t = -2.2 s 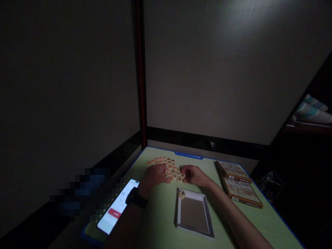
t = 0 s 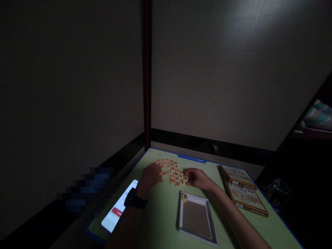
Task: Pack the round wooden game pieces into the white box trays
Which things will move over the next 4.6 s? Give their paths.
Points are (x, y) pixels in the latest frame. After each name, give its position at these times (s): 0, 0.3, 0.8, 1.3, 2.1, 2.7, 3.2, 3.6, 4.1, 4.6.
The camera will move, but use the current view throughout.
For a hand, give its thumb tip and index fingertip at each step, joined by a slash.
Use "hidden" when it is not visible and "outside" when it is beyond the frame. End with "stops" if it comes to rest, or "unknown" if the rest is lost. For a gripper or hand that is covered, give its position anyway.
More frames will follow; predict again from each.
round wooden game piece: hidden hidden hidden hidden hidden hidden hidden (178, 158) (198, 181) (197, 189)
round wooden game piece: hidden hidden hidden hidden hidden hidden hidden hidden (194, 179) (193, 186)
left hand: (159, 180)/(160, 175) (157, 179)/(161, 175) (158, 178)/(163, 175) (156, 177)/(159, 173) (158, 181)/(162, 177) (162, 185)/(165, 177) (164, 178)/(168, 171) (172, 159)/(175, 157) (197, 178)/(195, 178) (197, 176)/(193, 186)
right hand: (188, 185)/(186, 178) (188, 185)/(186, 178) (188, 184)/(185, 179) (189, 182)/(186, 178) (180, 166)/(177, 167) (173, 161)/(170, 159) (165, 165)/(165, 161) (177, 161)/(176, 157) (198, 183)/(196, 179) (198, 192)/(194, 185)

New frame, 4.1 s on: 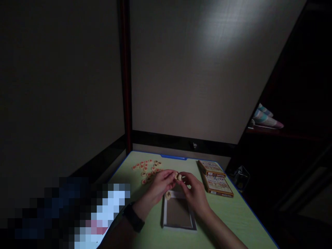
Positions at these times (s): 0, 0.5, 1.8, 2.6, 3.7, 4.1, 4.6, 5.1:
round wooden game piece: (180, 177) (179, 185) (173, 196) stops
round wooden game piece: (176, 176) (176, 183) (169, 193) stops
left hand: (178, 174)/(177, 174) (179, 172)/(175, 183) (172, 203)/(170, 195) (171, 200)/(170, 196) (170, 200)/(171, 195) (173, 200)/(172, 194) (172, 199)/(171, 194) (173, 207)/(171, 191)
right hand: (179, 179)/(178, 176) (180, 187)/(176, 181) (177, 199)/(172, 196) (179, 200)/(174, 198) (181, 200)/(175, 198) (182, 199)/(174, 196) (182, 198)/(175, 195) (184, 184)/(180, 179)

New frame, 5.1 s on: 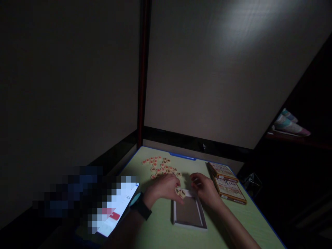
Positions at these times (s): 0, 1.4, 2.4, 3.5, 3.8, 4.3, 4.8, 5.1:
round wooden game piece: hidden hidden (193, 175) (187, 179) (188, 179) (187, 178) (191, 176) (188, 178)
round wooden game piece: hidden hidden (180, 167) (185, 176) (185, 176) (185, 175) (183, 174) (185, 177)
left hand: (182, 206)/(179, 189) (181, 190)/(175, 184) (185, 172)/(182, 166) (190, 180)/(187, 174) (190, 180)/(188, 175) (190, 181)/(185, 173) (187, 180)/(183, 170) (188, 185)/(187, 174)
right hand: (194, 184)/(189, 179) (177, 172)/(175, 172) (191, 176)/(189, 173) (189, 181)/(184, 175) (189, 182)/(184, 177) (187, 180)/(184, 174) (193, 177)/(190, 173) (189, 180)/(185, 177)

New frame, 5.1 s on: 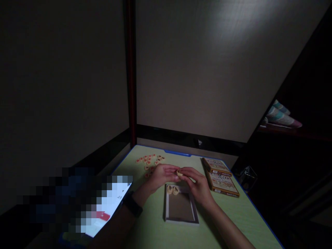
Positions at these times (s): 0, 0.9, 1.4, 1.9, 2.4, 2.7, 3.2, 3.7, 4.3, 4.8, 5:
round wooden game piece: (180, 174) (180, 173) (181, 173) (180, 174) (181, 172) (180, 173) (179, 178) (173, 202) (172, 202) (172, 201) (170, 199)
left hand: (180, 181)/(180, 170) (183, 176)/(180, 170) (183, 179)/(181, 170) (181, 175)/(181, 170) (179, 170)/(178, 167) (180, 170)/(180, 172) (183, 174)/(184, 175) (166, 173)/(166, 179) (167, 181)/(167, 188) (167, 181)/(167, 188) (167, 176)/(167, 182)
right hand: (181, 176)/(177, 174) (182, 176)/(180, 172) (182, 175)/(179, 172) (182, 177)/(178, 171) (184, 176)/(181, 169) (183, 177)/(179, 171) (180, 180)/(177, 177) (176, 205)/(171, 201) (175, 200)/(169, 198) stops

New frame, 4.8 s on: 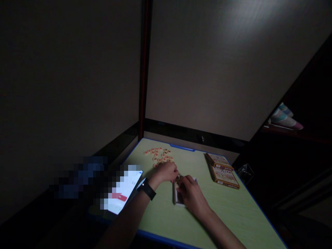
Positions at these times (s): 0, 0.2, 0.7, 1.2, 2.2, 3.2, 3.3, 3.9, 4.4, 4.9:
round wooden game piece: hidden hidden hidden hidden hidden (184, 159) (188, 163) (194, 164) (190, 167) (189, 165)
left hand: (175, 172)/(174, 179) (175, 168)/(174, 173) (159, 159)/(158, 159) (157, 158)/(159, 159) (158, 158)/(161, 161) (181, 157)/(184, 157) (187, 160)/(188, 159) (185, 156)/(184, 160) (190, 162)/(187, 164) (191, 162)/(188, 163)
right hand: (182, 189)/(178, 187) (183, 190)/(179, 188) (179, 154)/(173, 153) (171, 153)/(167, 152) (165, 152)/(163, 153) (182, 160)/(180, 157) (185, 164)/(184, 160) (193, 166)/(191, 160) (187, 170)/(189, 166) (188, 169)/(186, 162)

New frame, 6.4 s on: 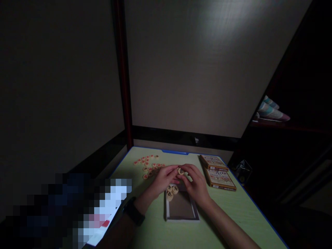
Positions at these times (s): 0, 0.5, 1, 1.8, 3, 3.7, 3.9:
round wooden game piece: (181, 172) (180, 172) (182, 170) (197, 187) (204, 175) (185, 200) (185, 200)
round wooden game piece: hidden (178, 171) (177, 178) (176, 189) hidden hidden hidden
right hand: (181, 174)/(179, 168) (180, 175)/(177, 168) (183, 173)/(179, 167) (193, 191)/(192, 187) (200, 178)/(202, 173) (188, 206)/(182, 198) (188, 206)/(182, 198)

